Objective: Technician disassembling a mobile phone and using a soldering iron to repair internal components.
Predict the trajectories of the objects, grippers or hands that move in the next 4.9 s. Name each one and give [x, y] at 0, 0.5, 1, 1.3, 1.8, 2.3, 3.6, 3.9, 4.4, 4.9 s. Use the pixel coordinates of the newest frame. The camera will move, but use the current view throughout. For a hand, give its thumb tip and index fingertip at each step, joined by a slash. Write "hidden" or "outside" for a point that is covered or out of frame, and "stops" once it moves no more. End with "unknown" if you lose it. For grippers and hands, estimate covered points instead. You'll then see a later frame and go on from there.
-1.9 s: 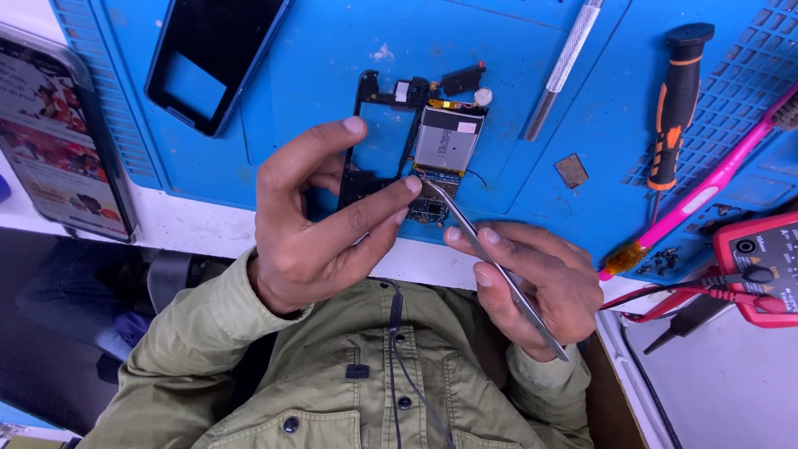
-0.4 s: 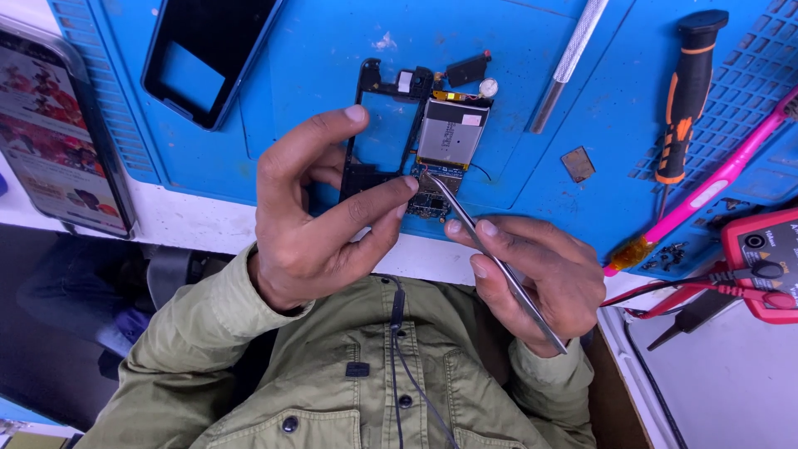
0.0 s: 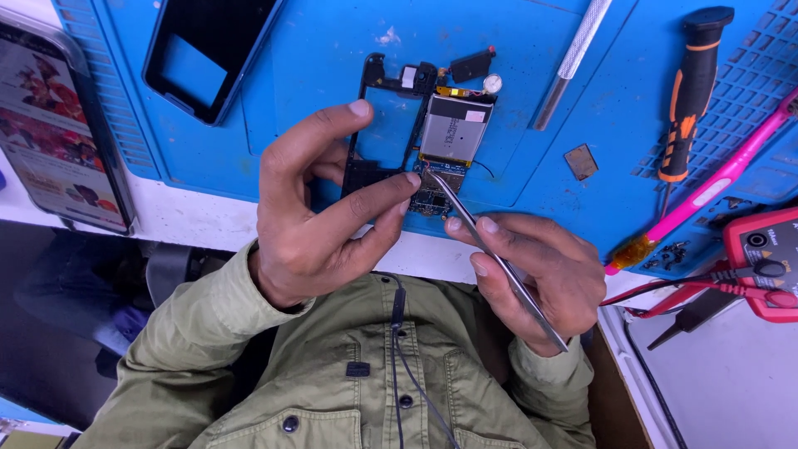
left hand: [398, 199]/[414, 175] [399, 197]/[411, 182] [400, 198]/[410, 179] [401, 196]/[412, 179] [401, 197]/[409, 178] [398, 198]/[411, 178] [410, 186]/[414, 179] [403, 193]/[415, 178] stops
right hand: [478, 254]/[490, 228] [493, 266]/[504, 227] [492, 251]/[500, 225] [488, 254]/[497, 215] [479, 255]/[488, 219] [475, 256]/[480, 219] [477, 254]/[479, 221] [480, 256]/[481, 222] [489, 260]/[491, 220] [488, 258]/[486, 218]

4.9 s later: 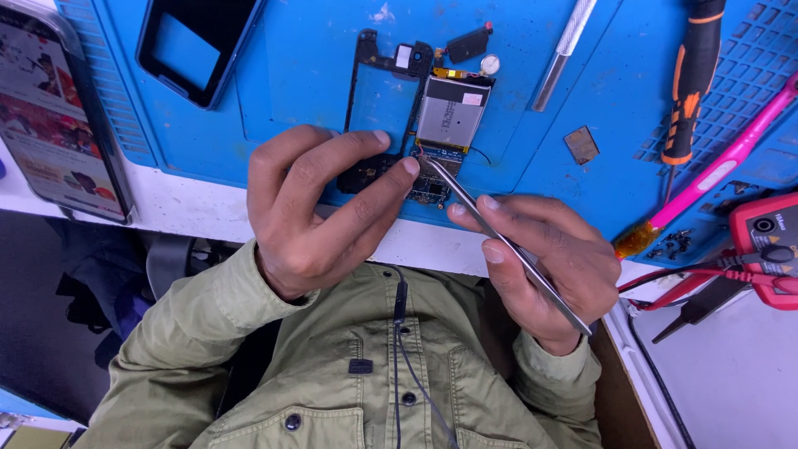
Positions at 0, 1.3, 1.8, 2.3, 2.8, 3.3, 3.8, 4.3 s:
metal tweezers: [507, 242] [506, 242] [507, 243] [506, 242] [523, 248] stops
left hand: [404, 174]/[412, 161] [408, 176]/[400, 165] [409, 142]/[390, 131] [407, 144]/[385, 150] [408, 145]/[390, 147] [405, 143]/[393, 146] [401, 151]/[395, 147] [360, 267]/[341, 248]
right hand: [486, 239]/[485, 199] [485, 238]/[480, 205] [485, 237]/[482, 202] [483, 239]/[480, 204] [504, 241]/[496, 207] [505, 242]/[501, 207] [502, 238]/[497, 204] [507, 248]/[514, 212]

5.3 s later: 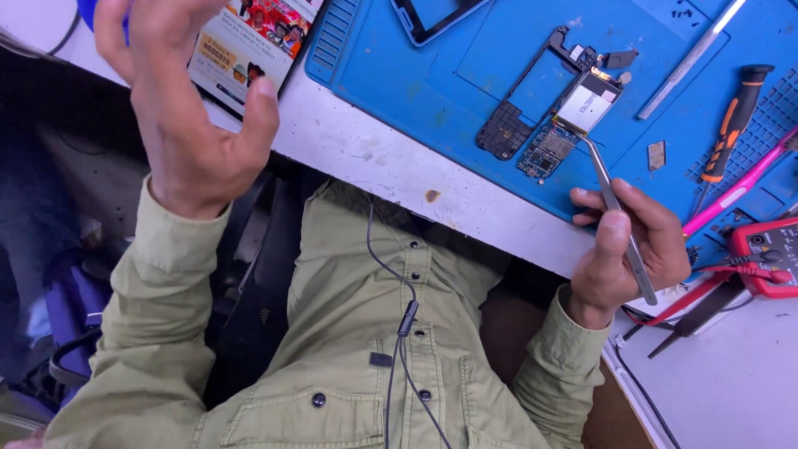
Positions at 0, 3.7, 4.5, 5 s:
metal tweezers: [620, 218] [655, 225] [655, 188] [659, 202]
left hand: [261, 76]/outside outside [535, 173]/[553, 147] [545, 186]/[549, 116]
right hand: [619, 210]/[625, 186] [308, 210]/[294, 135] [622, 195]/[627, 210] [612, 227]/[617, 215]

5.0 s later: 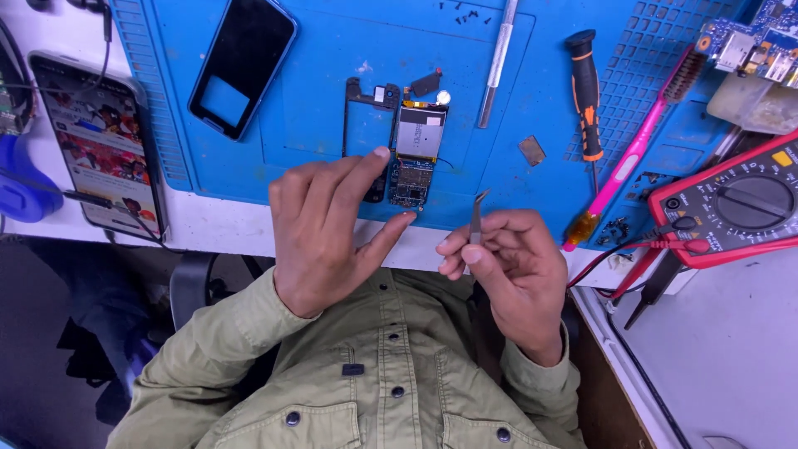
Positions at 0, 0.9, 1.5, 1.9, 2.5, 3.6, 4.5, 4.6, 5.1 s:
metal tweezers: [475, 233] [463, 223] [465, 213] [457, 213] [432, 213] [476, 206] [491, 240] [492, 246] [487, 276]
phone circuit board with screen: [415, 156] [415, 156] [416, 157] [413, 159] [398, 158] [364, 149] [339, 226] [334, 231] [348, 235]
black phone mid-frame: [369, 137] [369, 137] [369, 137] [369, 137] [369, 137] [374, 151] [374, 235] [371, 242] [356, 269]
left hand: [414, 215]/[381, 156] [385, 209]/[376, 163] [391, 212]/[380, 172] [389, 214]/[380, 172] [395, 235]/[364, 163] [349, 173]/[345, 128] [340, 234]/[365, 187] [340, 237]/[366, 166] [370, 243]/[398, 237]
right hand: [471, 249]/[478, 232] [462, 233]/[471, 217] [467, 219]/[469, 203] [459, 219]/[465, 204] [438, 230]/[440, 207] [469, 225]/[466, 201] [414, 260]/[438, 232] [416, 268]/[432, 239] [410, 304]/[413, 265]

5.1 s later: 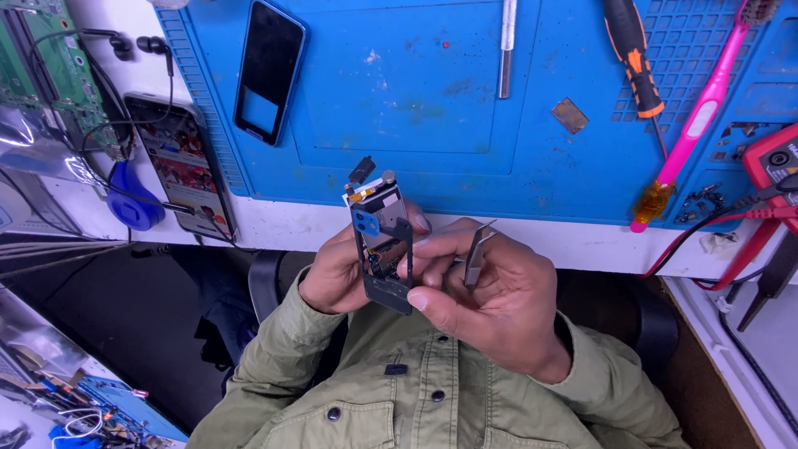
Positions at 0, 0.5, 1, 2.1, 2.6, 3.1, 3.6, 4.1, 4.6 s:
metal tweezers: [475, 256] [486, 244] [464, 237] [448, 240] [437, 251] [464, 227] [459, 235] [463, 250] [460, 252]
phone circuit board with screen: [379, 228] [374, 233] [380, 241] [390, 221] [389, 224] [406, 228] [402, 228] [397, 235] [395, 236]
black phone mid-frame: [385, 261] [390, 257] [405, 243] [418, 215] [416, 216] [436, 209] [431, 213] [417, 232] [411, 230]
left hand: [391, 233]/[423, 226] [393, 239]/[384, 260] [378, 248]/[392, 204] [379, 237]/[382, 204] [381, 239]/[384, 202] [392, 246]/[391, 209] [388, 237]/[394, 208] [384, 238]/[395, 215] [386, 242]/[394, 219]
right hand: [417, 292]/[421, 252] [427, 274]/[431, 247] [422, 248]/[421, 224] [419, 248]/[419, 219] [406, 253]/[405, 231] [434, 238]/[439, 232] [430, 238]/[435, 235] [423, 251]/[429, 245] [422, 261]/[427, 249]

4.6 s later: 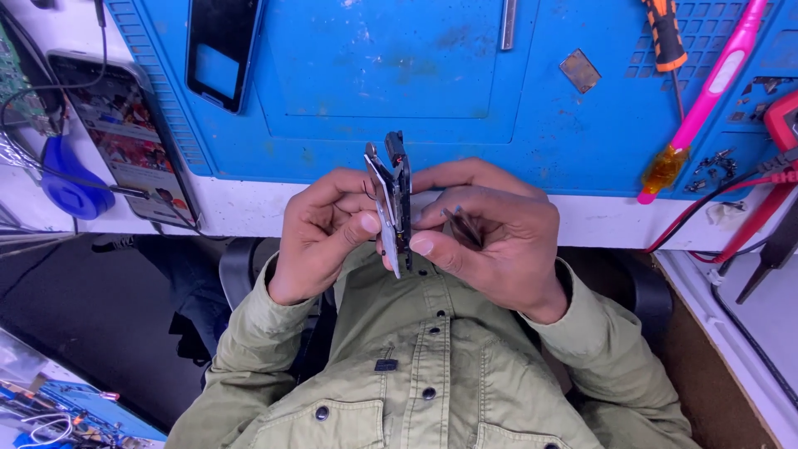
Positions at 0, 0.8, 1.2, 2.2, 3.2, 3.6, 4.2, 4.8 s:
metal tweezers: [463, 227] [466, 226] [475, 220] [473, 218] [469, 215] [468, 216] [461, 231] [499, 234]
phone circuit board with screen: [387, 212] [396, 215] [407, 223] [403, 219] [400, 217] [399, 217] [391, 221] [323, 155]
black phone mid-frame: [404, 206] [418, 203] [424, 200] [425, 198] [421, 195] [422, 191] [403, 200] [308, 133]
left hand: [375, 220]/[383, 194] [380, 222]/[379, 199] [390, 231]/[386, 198] [383, 230]/[380, 197] [380, 231]/[380, 196] [388, 239]/[372, 201] [369, 243]/[359, 200] [311, 162]/[310, 151]
right hand: [420, 239]/[424, 225] [428, 229]/[428, 230] [432, 224]/[439, 228] [426, 225]/[433, 221] [423, 225]/[435, 222] [422, 229]/[435, 214] [409, 240]/[427, 227] [443, 217]/[439, 210]

